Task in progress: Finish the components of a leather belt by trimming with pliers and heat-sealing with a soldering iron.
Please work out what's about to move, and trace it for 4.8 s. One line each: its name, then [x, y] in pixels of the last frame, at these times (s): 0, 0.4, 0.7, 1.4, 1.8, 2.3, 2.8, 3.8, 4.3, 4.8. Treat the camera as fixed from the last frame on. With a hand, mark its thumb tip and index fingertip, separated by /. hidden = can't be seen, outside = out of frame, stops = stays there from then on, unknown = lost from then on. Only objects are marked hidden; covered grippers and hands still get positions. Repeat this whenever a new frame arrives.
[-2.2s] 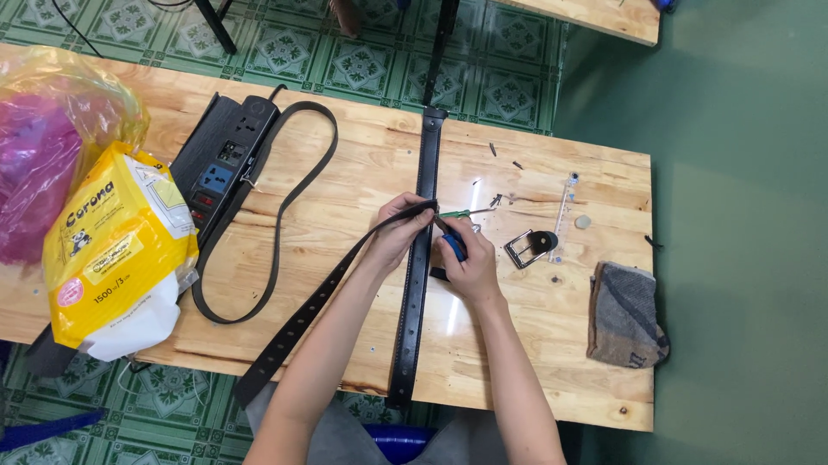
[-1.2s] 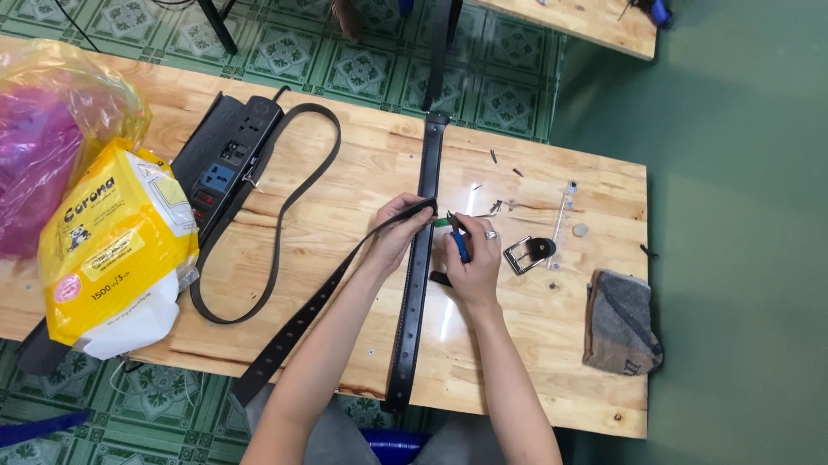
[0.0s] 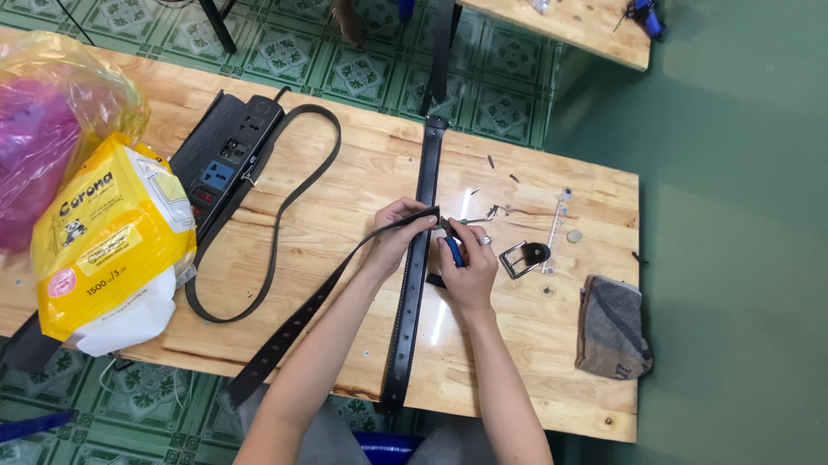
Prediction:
blue-handled cutting pliers: [452, 244] [457, 245] [453, 247] [450, 243] [450, 240] [454, 242] [451, 240] [451, 240] [479, 231] [451, 239]
left hand: [440, 218]/[432, 207] [435, 215]/[425, 190] [433, 212]/[424, 194] [429, 204]/[432, 195] [431, 204]/[433, 195] [427, 203]/[429, 193] [430, 204]/[431, 195] [426, 202]/[428, 193] stops
right hand: [442, 238]/[450, 221] [444, 237]/[453, 219] [440, 240]/[448, 221] [437, 237]/[445, 218] [438, 235]/[446, 215] [444, 237]/[447, 215] [441, 239]/[449, 215] [441, 240]/[457, 209] [464, 234]/[493, 211] [439, 240]/[458, 213]

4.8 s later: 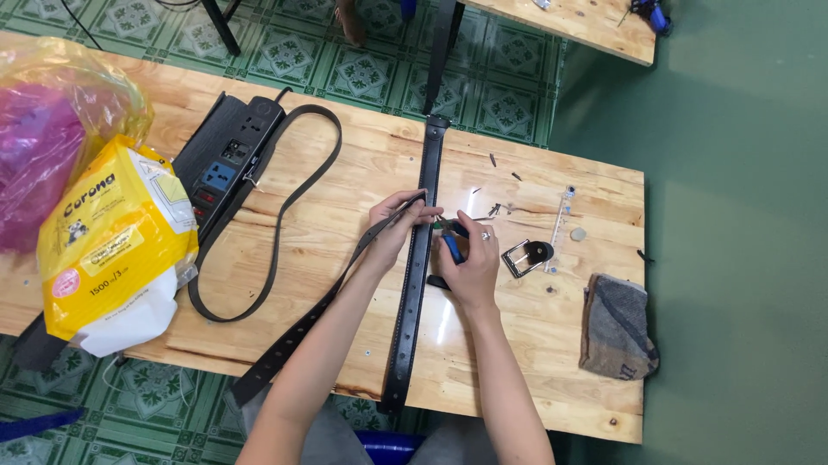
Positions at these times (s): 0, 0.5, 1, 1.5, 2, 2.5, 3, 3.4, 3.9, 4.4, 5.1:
blue-handled cutting pliers: [452, 238] [450, 240] [448, 240] [445, 243] [450, 240] [456, 241] [456, 239] [462, 235] [443, 253] [471, 246] [481, 243]
left hand: [424, 198]/[428, 189] [431, 202]/[435, 192] [431, 205]/[433, 196] [422, 197]/[426, 190] [419, 194]/[423, 188] [428, 202]/[430, 196] [431, 203]/[431, 196] [419, 198]/[421, 191] [425, 207]/[422, 199] [443, 223]/[442, 212] [449, 234]/[449, 225]
right hand: [440, 239]/[459, 212] [437, 240]/[460, 209] [434, 241]/[456, 209] [432, 242]/[451, 210] [439, 240]/[462, 209] [442, 239]/[463, 210] [443, 241]/[464, 212] [450, 238]/[471, 211] [431, 247]/[438, 230] [452, 236]/[464, 225] [461, 234]/[475, 222]

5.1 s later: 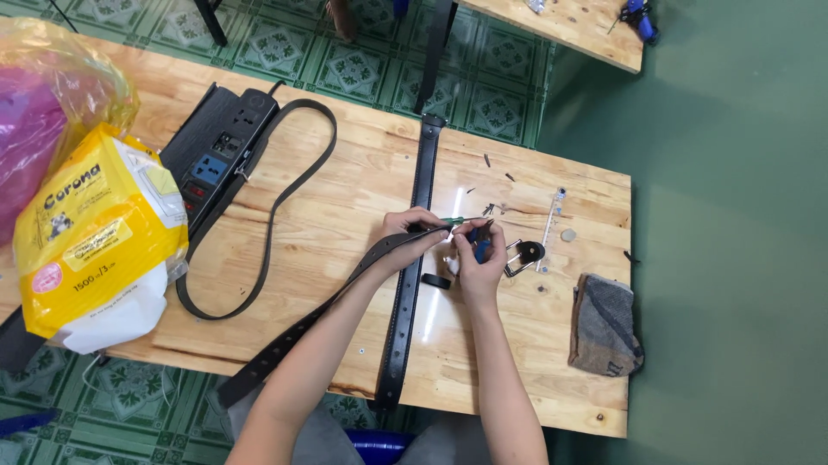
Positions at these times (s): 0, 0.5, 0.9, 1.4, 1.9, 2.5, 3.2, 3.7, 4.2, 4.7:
black leather belt strap with punched holes: [318, 311] [317, 310] [316, 310] [313, 318] [312, 314] [319, 312] [317, 303] [317, 306] [276, 281] [290, 297]
blue-handled cutting pliers: [481, 243] [480, 236] [496, 239] [482, 242] [468, 240] [465, 255] stops
left hand: [448, 233]/[448, 224] [443, 225]/[442, 217] [444, 225]/[442, 216] [429, 214]/[428, 206] [437, 219]/[434, 208] [441, 227]/[444, 220] [440, 228]/[440, 220] [440, 225]/[439, 222] [387, 182]/[387, 183] [390, 187]/[387, 177]
right hand: [459, 234]/[473, 222] [451, 239]/[468, 224] [474, 229]/[493, 216] [461, 232]/[490, 219] [454, 237]/[473, 229] [448, 234]/[450, 221] [446, 239]/[442, 242] [463, 233]/[460, 234] [478, 234]/[463, 253] [332, 254]/[288, 224]

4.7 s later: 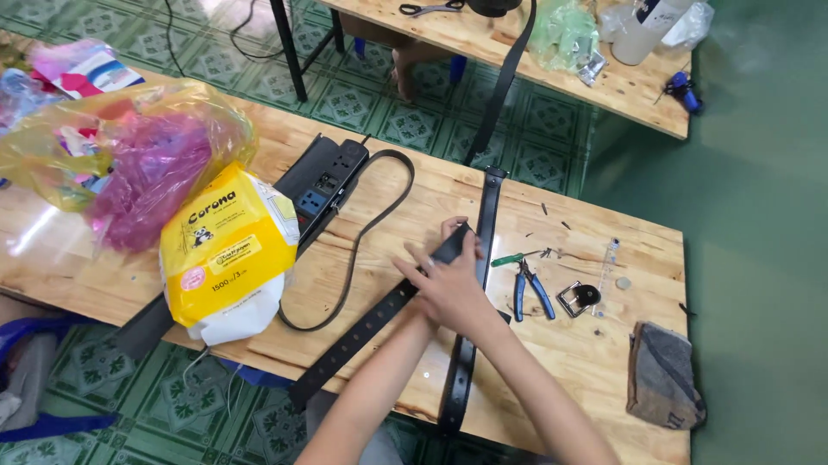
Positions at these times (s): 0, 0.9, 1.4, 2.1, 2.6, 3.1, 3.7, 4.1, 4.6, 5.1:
black leather belt strap with punched holes: [373, 322] [366, 274] [382, 266] [393, 280] [407, 276] [379, 281] [383, 318] stops
left hand: [467, 232]/[465, 223] [487, 252]/[486, 236] [489, 250]/[491, 237] [451, 248]/[450, 216] [375, 312]/[379, 273] [345, 296]/[353, 271] [442, 290]/[430, 286] [446, 294]/[434, 285] [488, 285]/[490, 271] [453, 337]/[450, 315]
right hand: [423, 285]/[394, 255] [430, 176]/[425, 173] [440, 163]/[434, 162] [475, 188]/[451, 160] [528, 350]/[519, 362] [544, 360]/[535, 369] [812, 354]/outside [549, 347]/[550, 357] [522, 400]/[524, 405] [520, 375]/[525, 378]

